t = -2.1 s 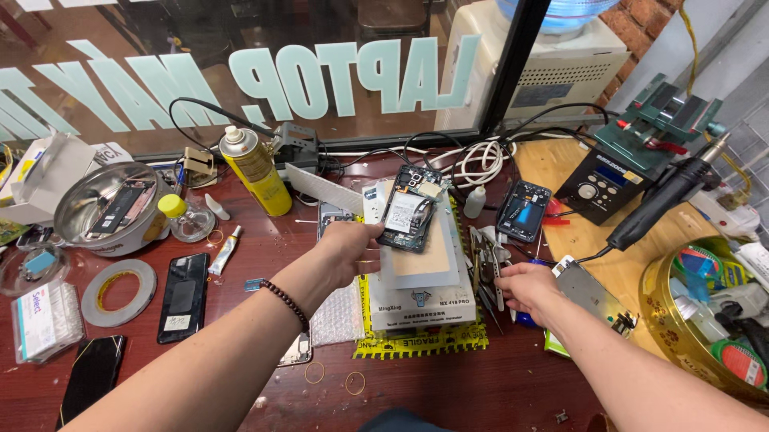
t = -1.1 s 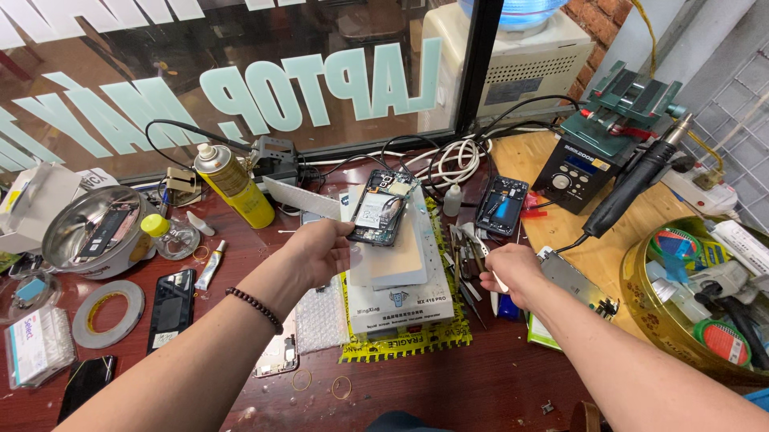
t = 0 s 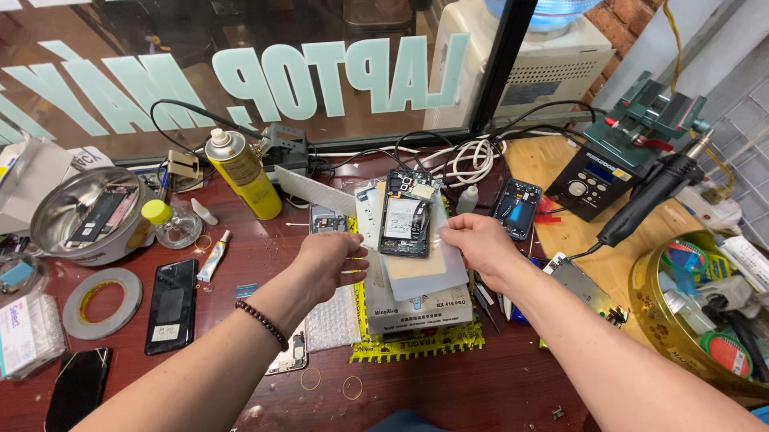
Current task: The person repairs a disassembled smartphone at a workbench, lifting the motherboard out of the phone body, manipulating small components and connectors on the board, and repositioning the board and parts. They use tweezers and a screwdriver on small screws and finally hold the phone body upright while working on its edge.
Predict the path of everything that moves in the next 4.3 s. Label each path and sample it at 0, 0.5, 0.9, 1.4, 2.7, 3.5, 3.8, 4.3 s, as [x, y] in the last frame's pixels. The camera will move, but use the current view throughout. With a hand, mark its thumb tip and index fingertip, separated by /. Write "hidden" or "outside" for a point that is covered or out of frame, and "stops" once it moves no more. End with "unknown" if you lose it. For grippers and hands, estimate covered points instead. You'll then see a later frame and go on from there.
translucent plastic sheet: [423, 256] [445, 256] [439, 254] [428, 258] [425, 264] stops
left hand: [356, 241]/[362, 241] [342, 249]/[348, 243] [373, 248]/[380, 252] [396, 230]/[399, 240] [368, 237]/[371, 237] [372, 238]/[370, 240] [377, 238]/[374, 239] [391, 238]/[387, 241]
right hand: [442, 231]/[439, 232] [476, 231]/[472, 232] [476, 237]/[476, 237] [462, 244]/[457, 249] [494, 297]/[469, 275] [475, 280]/[480, 273] [455, 224]/[456, 226] [440, 227]/[442, 232]

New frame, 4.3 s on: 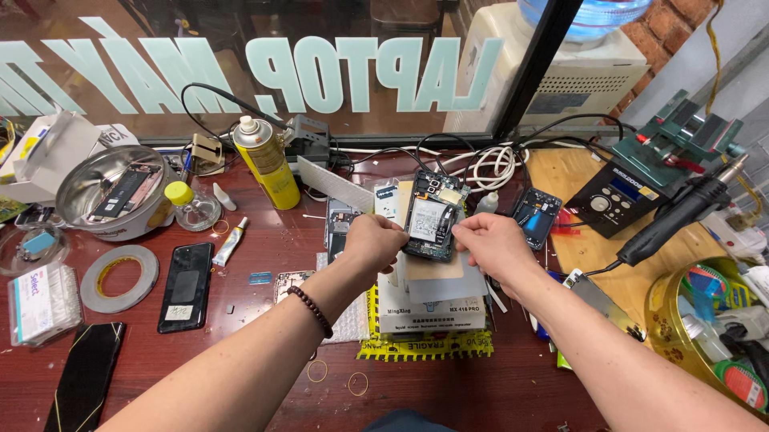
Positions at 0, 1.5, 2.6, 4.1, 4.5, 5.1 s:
opened black smartphone body with battery: [433, 216] [456, 218] [434, 202] [380, 188] [388, 192] [389, 199]
left hand: [405, 238]/[400, 240] [435, 240]/[435, 245] [427, 202]/[432, 209] [385, 180]/[399, 182] [393, 187]/[406, 186] [396, 191]/[408, 191]
right hand: [455, 230]/[456, 235] [476, 236]/[480, 233] [460, 217]/[449, 210] [481, 220]/[479, 226] [503, 282]/[500, 276] [500, 287]/[500, 288]

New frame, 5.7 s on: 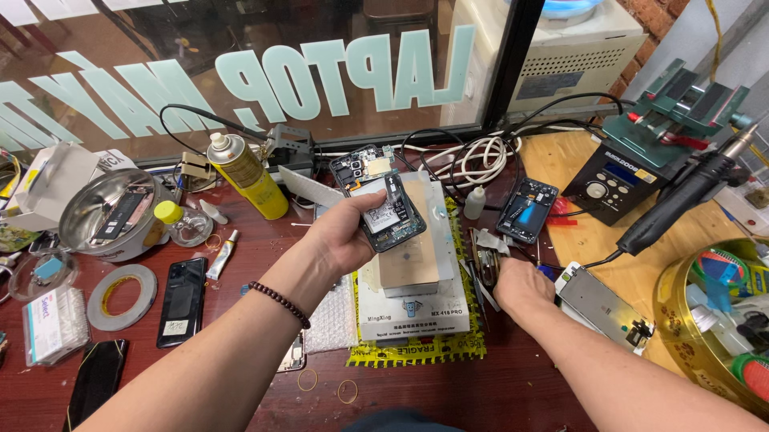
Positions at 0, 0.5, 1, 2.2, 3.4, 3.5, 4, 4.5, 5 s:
opened black smartphone body with battery: [377, 199] [368, 191] [363, 178] [387, 184] [398, 176] stops
thin metal tweezers: hidden [505, 260] [481, 218] [418, 209] [426, 206] [426, 207] [430, 212] [434, 213] [435, 216]
left hand: [379, 192]/[394, 191] [369, 184]/[381, 183] [364, 173]/[374, 174] [389, 175]/[413, 174] [401, 169]/[419, 166] [402, 171]/[420, 168] [398, 181]/[411, 179] [400, 175]/[419, 164] [399, 174]/[421, 169]
right hand: [511, 283]/[505, 276] [510, 286]/[505, 277] [483, 206]/[467, 209] [422, 215]/[415, 183] [429, 218]/[428, 196] [432, 224]/[428, 197] [443, 239]/[439, 221] [439, 217]/[432, 210] [434, 222]/[432, 212]

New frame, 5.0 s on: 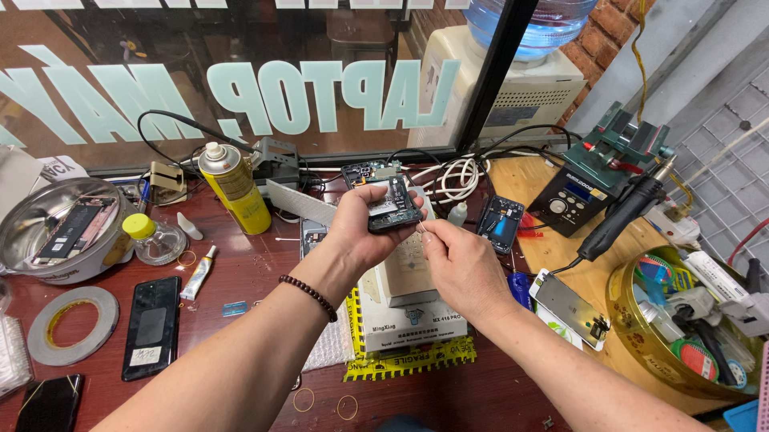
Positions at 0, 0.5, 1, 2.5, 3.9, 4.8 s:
opened black smartphone body with battery: [382, 196] [379, 192] [399, 196] [361, 253] [372, 240] [411, 233]
thin metal tweezers: [424, 229] [429, 209] [456, 211] [468, 291] hidden hidden
left hand: [383, 190]/[403, 185] [387, 186]/[400, 182] [356, 162]/[370, 180] [390, 241]/[378, 241] [399, 268]/[386, 224] [320, 256]/[319, 250]
right hand: [425, 234]/[420, 226] [433, 211]/[427, 231] [460, 208]/[461, 209] [462, 304]/[462, 301] [422, 275]/[417, 257] [469, 227]/[465, 229]

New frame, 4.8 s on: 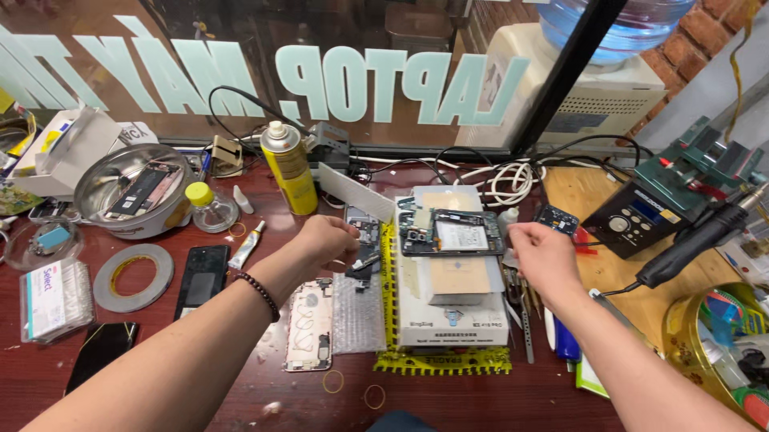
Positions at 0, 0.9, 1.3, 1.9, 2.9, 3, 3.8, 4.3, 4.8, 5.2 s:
opened black smartphone body with battery: [451, 233] [470, 245] [450, 239] [450, 239] [454, 226] [455, 226] [457, 228] [457, 231] stops
small blue pry pick: hidden [434, 215] [455, 216] [495, 217] [475, 222] [476, 223] [485, 218] [485, 223] stops
left hand: [357, 244]/[357, 238] [431, 205]/[433, 199] [425, 195]/[419, 189] [487, 229]/[471, 200] [460, 264]/[463, 206] [462, 265]/[464, 207] [464, 265]/[468, 209] [465, 270]/[466, 213] stops
right hand: [512, 234]/[507, 235] [532, 246]/[541, 243] [535, 231]/[536, 229] [503, 211]/[498, 214] [482, 220]/[478, 219] [482, 221]/[479, 219] [485, 221]/[482, 220] [487, 224]/[490, 223] [487, 229]/[490, 222] [488, 232]/[491, 225]

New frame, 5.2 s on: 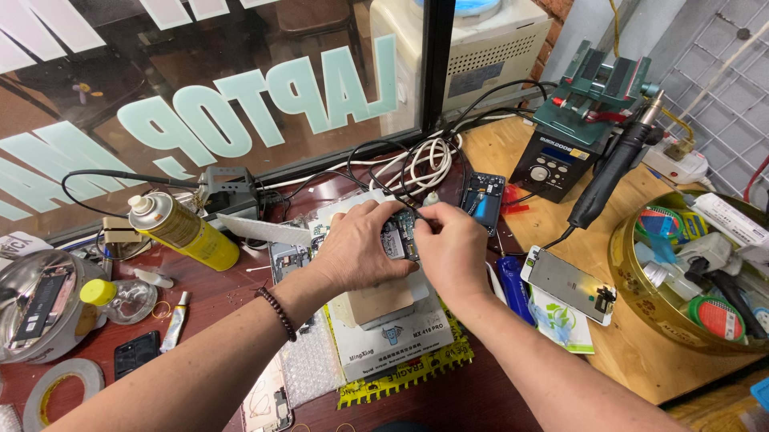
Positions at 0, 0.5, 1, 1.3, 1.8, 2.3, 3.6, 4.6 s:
left hand: [411, 269]/[401, 212] [410, 269]/[399, 206] [408, 268]/[395, 206] [407, 267]/[394, 205] [407, 266]/[393, 202] [406, 265]/[393, 201] [400, 261]/[385, 198] [406, 265]/[393, 200]
right hand: [421, 221]/[424, 212] [423, 218]/[421, 214] [420, 216]/[420, 216] [419, 215]/[416, 213] [418, 215]/[416, 213] [415, 213]/[415, 210] [409, 209]/[409, 206] [410, 213]/[410, 216]

